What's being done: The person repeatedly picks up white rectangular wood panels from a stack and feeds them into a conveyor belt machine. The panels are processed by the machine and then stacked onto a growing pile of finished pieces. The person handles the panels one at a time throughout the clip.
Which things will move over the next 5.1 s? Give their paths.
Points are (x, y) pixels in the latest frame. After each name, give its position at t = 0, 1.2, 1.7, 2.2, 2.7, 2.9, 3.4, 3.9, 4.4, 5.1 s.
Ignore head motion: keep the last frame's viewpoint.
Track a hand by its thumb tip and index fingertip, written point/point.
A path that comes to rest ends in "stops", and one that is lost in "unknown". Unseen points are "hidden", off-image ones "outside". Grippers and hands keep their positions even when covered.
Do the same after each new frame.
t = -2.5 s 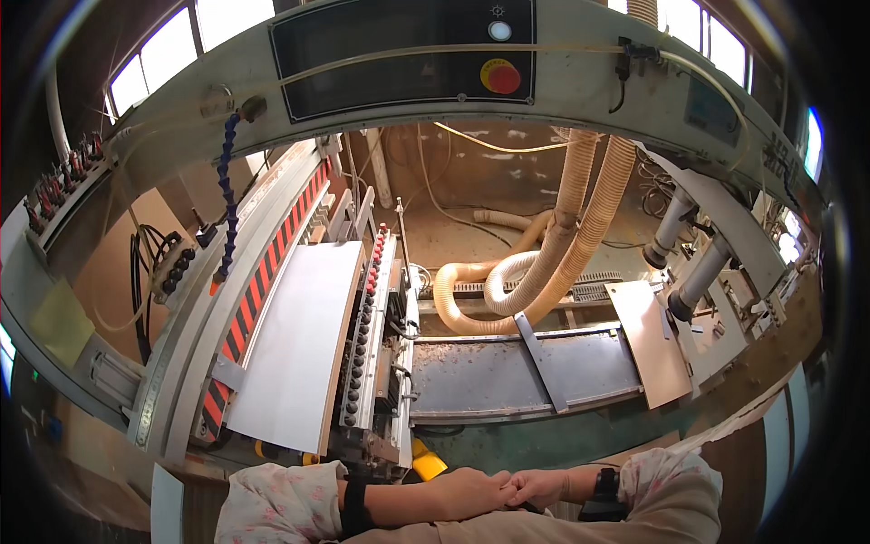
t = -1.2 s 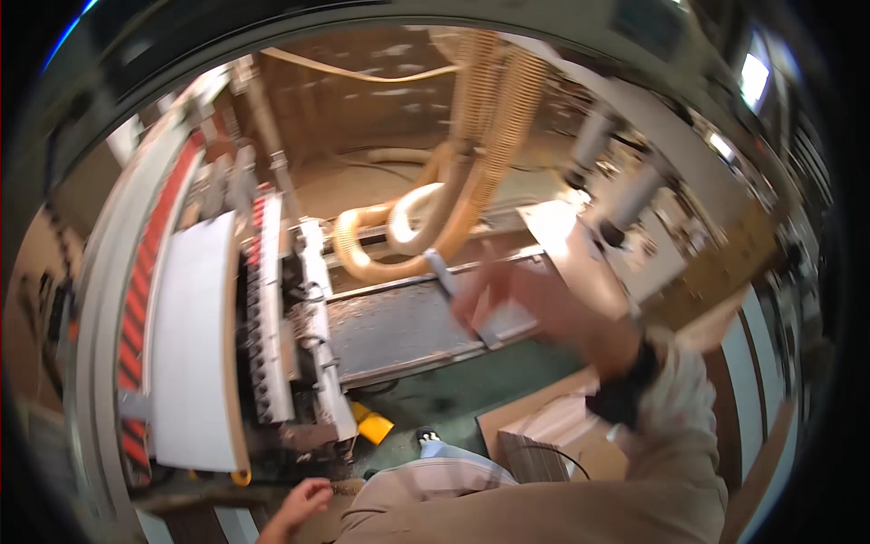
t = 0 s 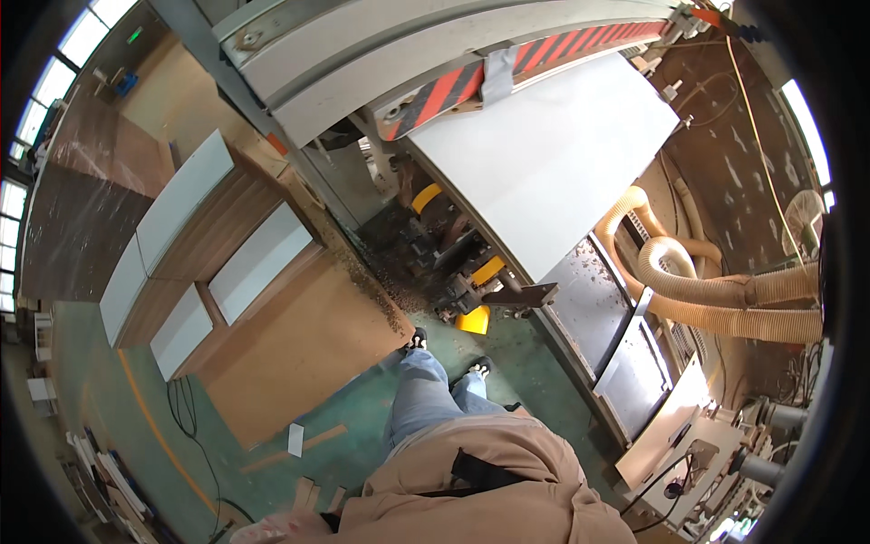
left hand: (377, 483)/(381, 481) (157, 24)/(208, 23) (315, 358)/(309, 342) (364, 519)/(366, 516) (410, 464)/(413, 451) (397, 490)/(400, 485) (425, 480)/(427, 470) (447, 473)/(446, 463) (469, 461)/(473, 459) (440, 418)/(438, 415)
right hand: (571, 513)/(570, 504) (444, 453)/(394, 396) (386, 505)/(373, 504) (410, 484)/(418, 472) (422, 330)/(454, 375) (429, 369)/(429, 389) (475, 494)/(463, 477) (479, 473)/(461, 461) (476, 453)/(475, 432) (492, 470)/(471, 455)

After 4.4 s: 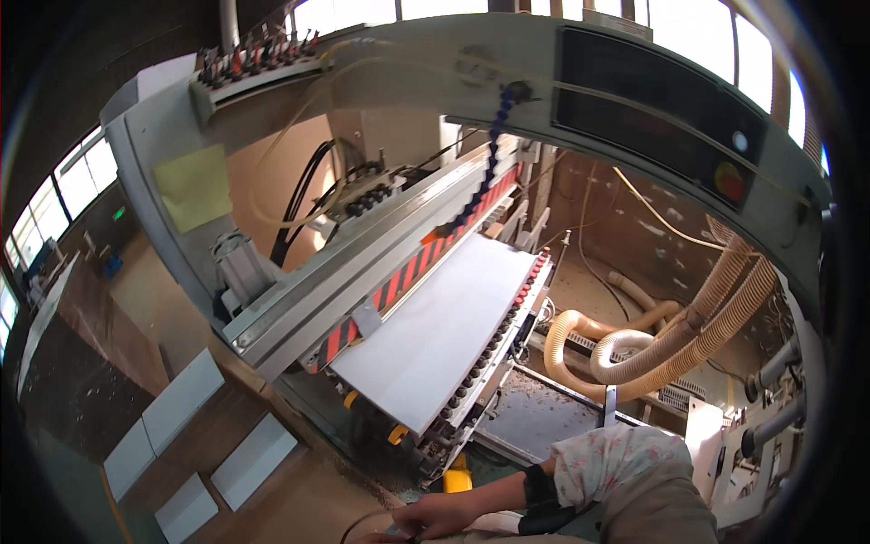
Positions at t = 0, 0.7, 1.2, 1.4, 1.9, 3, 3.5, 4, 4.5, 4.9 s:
white wood panel: (435, 330) (435, 330) (435, 330) (435, 330) (435, 326) (462, 329) (440, 323) (440, 323) (443, 316) (441, 313)
left hand: outside (393, 531)/(396, 533) (320, 540)/(318, 542) (316, 485)/(316, 479) (377, 408)/(384, 410) (419, 414)/(418, 403) (343, 475)/(353, 469) (400, 456)/(399, 443) (462, 364)/(441, 351) (461, 356)/(443, 348)
right hand: outside/(414, 532) outside (475, 446)/(466, 445) (519, 331)/(514, 331) (472, 324)/(494, 324) (507, 334)/(522, 318) (508, 344)/(510, 341) (571, 484)/(562, 484) (576, 483)/(568, 483) (594, 457)/(585, 454)

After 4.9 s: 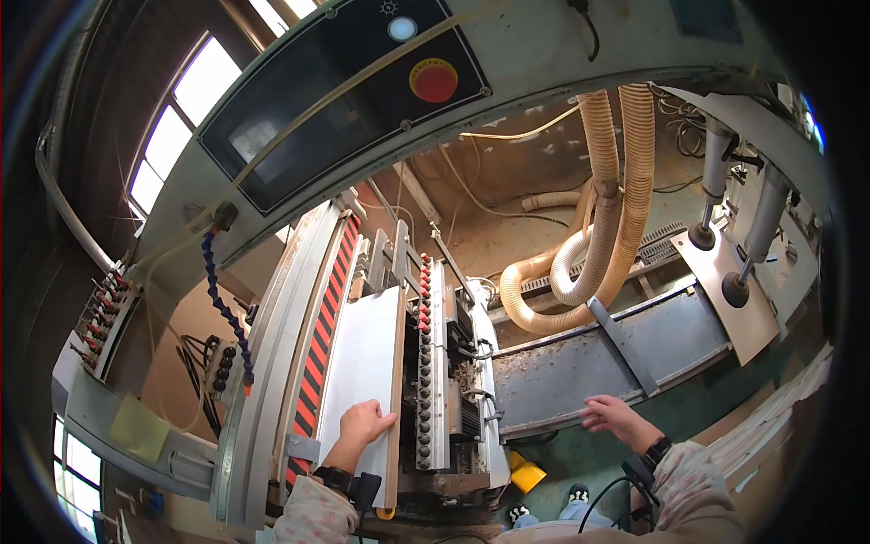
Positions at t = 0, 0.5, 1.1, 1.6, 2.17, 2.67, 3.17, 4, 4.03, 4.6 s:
white wood panel: hidden (398, 400) (377, 389) (409, 365) (709, 429) hidden hidden hidden hidden hidden
white wood panel: (360, 390) (358, 390) (332, 385) (346, 351) hidden hidden hidden (367, 372) stops
left hand: (392, 417)/(375, 420) (384, 418)/(369, 418) (345, 412)/(332, 405) (359, 414)/(349, 407) (412, 422)/(402, 414) (800, 404)/(787, 410) unknown
right hand: (591, 404)/(584, 405) (441, 419)/(438, 422) (385, 384)/(389, 398) (410, 393)/(410, 392) (696, 458)/(693, 444) unknown

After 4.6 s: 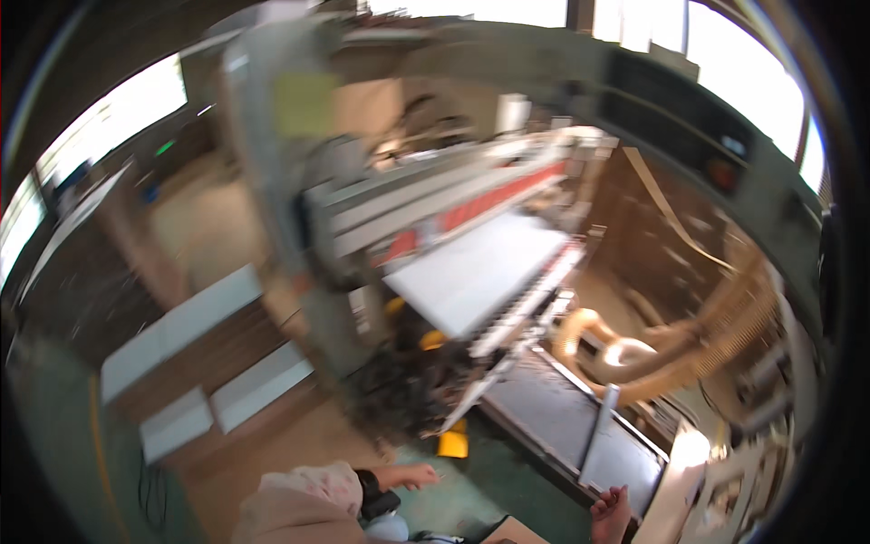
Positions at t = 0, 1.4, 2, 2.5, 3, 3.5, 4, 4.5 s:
white wood panel: (175, 423) (175, 423) (177, 423) (181, 426) (171, 423) (193, 400) (310, 393) (418, 351)
left hand: (442, 481)/(439, 482) (160, 497)/(153, 488) (155, 462)/(157, 467) (154, 464)/(157, 475) (146, 462)/(146, 467) (137, 467)/(144, 477) (265, 442)/(281, 443) (356, 422)/(370, 423)
right hand: (625, 489)/(614, 494) (221, 444)/(238, 436) (217, 435)/(229, 429) (211, 437)/(227, 431) (215, 423)/(226, 425) (240, 422)/(246, 421) (435, 460)/(437, 443) (574, 367)/(552, 350)

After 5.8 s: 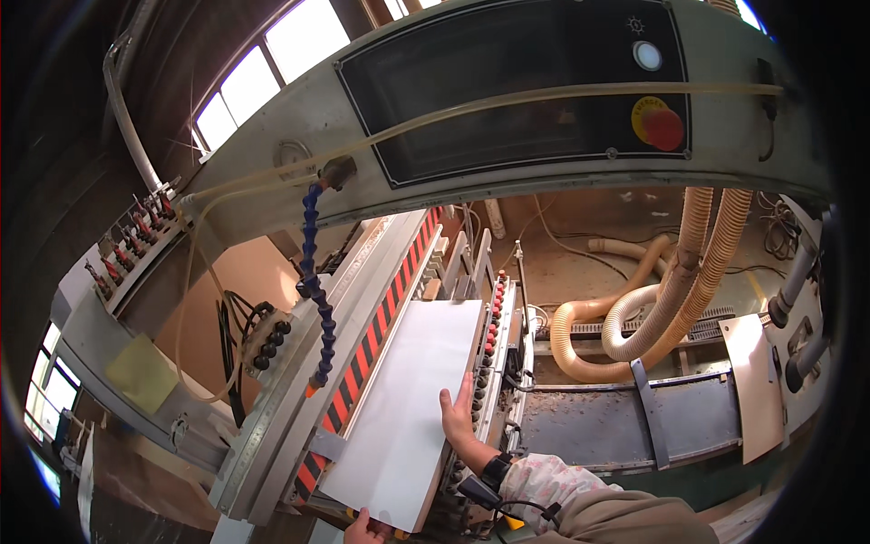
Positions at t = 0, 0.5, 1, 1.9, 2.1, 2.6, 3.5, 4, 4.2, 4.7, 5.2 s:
white wood panel: (401, 408) (407, 411) (407, 426) (404, 422) (399, 421) (406, 413) (407, 405) (414, 399) (410, 405) (418, 402) (414, 396)
left hand: (372, 514)/(378, 510) (364, 517)/(366, 505) (378, 521)/(374, 505) (360, 518)/(361, 506) (371, 523)/(361, 509) (415, 527)/(417, 509) (435, 511)/(421, 488) (426, 502)/(415, 482) (420, 502)/(409, 483) (432, 464)/(408, 456) (443, 424)/(423, 420)
right hand: (443, 390)/(469, 375) (473, 385)/(475, 372) (476, 381)/(468, 375) (471, 403)/(477, 387) (465, 402)/(478, 387) (468, 401)/(481, 385) (437, 433)/(455, 404) (431, 446)/(450, 414) (445, 436)/(450, 418) (517, 428)/(508, 431) (502, 455)/(492, 456)

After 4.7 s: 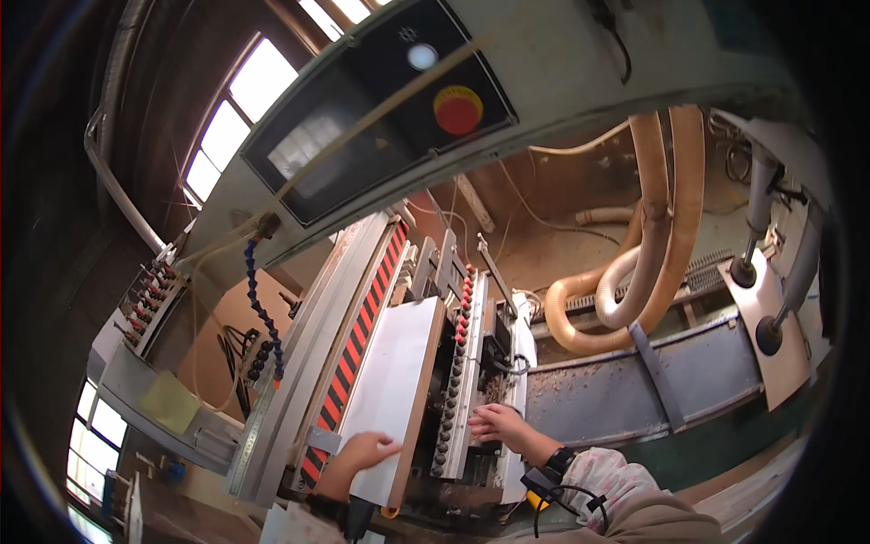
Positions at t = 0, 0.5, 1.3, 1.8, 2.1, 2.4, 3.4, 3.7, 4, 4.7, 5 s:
white wood panel: hidden hidden (410, 402) (399, 399) (396, 393) (394, 392) (404, 389) (392, 390) (395, 390) (581, 403) (683, 483)
white wood panel: (383, 398) (382, 395) (383, 386) (374, 376) (363, 359) (373, 364) (392, 371) (378, 355) (385, 364) (429, 327) hidden
left hand: (401, 451)/(385, 448) (412, 416)/(394, 415) (408, 410)/(396, 400) (380, 399)/(370, 384) (357, 389)/(351, 374) (378, 390)/(394, 371) (399, 416)/(399, 414) (366, 402)/(366, 403) (373, 405)/(376, 405) (414, 415)/(419, 415) (459, 450)/(470, 437)
right hand: (478, 411)/(474, 416) (472, 439)/(468, 442) (405, 434)/(403, 434) (404, 429)/(402, 430) (406, 388)/(407, 400) (415, 388)/(407, 396) (415, 375)/(416, 385) (406, 373)/(405, 381) (408, 380)/(407, 383) (584, 447)/(584, 434) (680, 530)/(686, 513)

